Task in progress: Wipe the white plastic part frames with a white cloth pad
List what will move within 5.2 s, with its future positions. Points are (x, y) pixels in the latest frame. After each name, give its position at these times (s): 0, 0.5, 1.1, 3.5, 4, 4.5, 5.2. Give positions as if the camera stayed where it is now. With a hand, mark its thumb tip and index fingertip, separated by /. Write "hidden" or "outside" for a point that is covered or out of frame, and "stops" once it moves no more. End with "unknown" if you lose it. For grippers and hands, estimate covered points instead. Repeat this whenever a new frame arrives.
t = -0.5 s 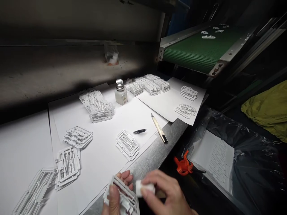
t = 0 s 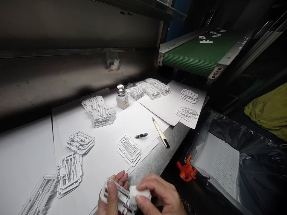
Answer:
white cloth pad: (139, 195) (144, 160) (134, 161) (145, 168) outside outside (135, 212)
bunch of white plastic frames: hidden (111, 184) (118, 155) hidden hidden (123, 196) (120, 192)
right hand: (141, 199)/(137, 191) (144, 160)/(142, 150) (135, 156)/(134, 148) (142, 174)/(138, 168) outside (136, 198)/(142, 206) outside/(132, 206)

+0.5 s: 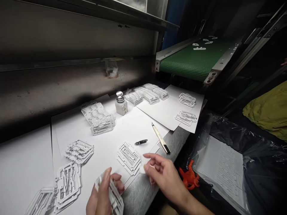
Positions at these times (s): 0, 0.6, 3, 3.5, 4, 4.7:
white cloth pad: (144, 169) (134, 170) (145, 178) outside outside outside
bunch of white plastic frames: (110, 196) (117, 164) hidden hidden (123, 209) (120, 205)
left hand: (114, 164)/(113, 166) (127, 152)/(120, 154) unknown
right hand: (144, 168)/(142, 158) (135, 164)/(134, 156) (141, 185)/(137, 179) outside (136, 211)/outside outside

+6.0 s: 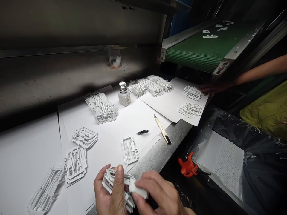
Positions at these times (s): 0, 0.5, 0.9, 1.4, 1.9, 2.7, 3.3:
white cloth pad: (138, 189) (140, 188) (144, 181) (137, 193) (134, 192) (137, 182) (137, 179)
bunch of white plastic frames: (119, 188) (120, 187) (119, 186) (121, 186) (118, 182) (118, 179) (116, 175)
left hand: (122, 164)/(110, 165) (122, 164)/(108, 165) (122, 164)/(113, 165) (122, 163)/(116, 166) (121, 163)/(115, 172) (122, 161)/(115, 171) (122, 157)/(107, 167)
right hand: (140, 195)/(137, 189) (142, 192)/(139, 185) (145, 185)/(142, 178) (139, 196)/(137, 187) (138, 198)/(134, 191) (140, 187)/(135, 178) (140, 182)/(137, 174)

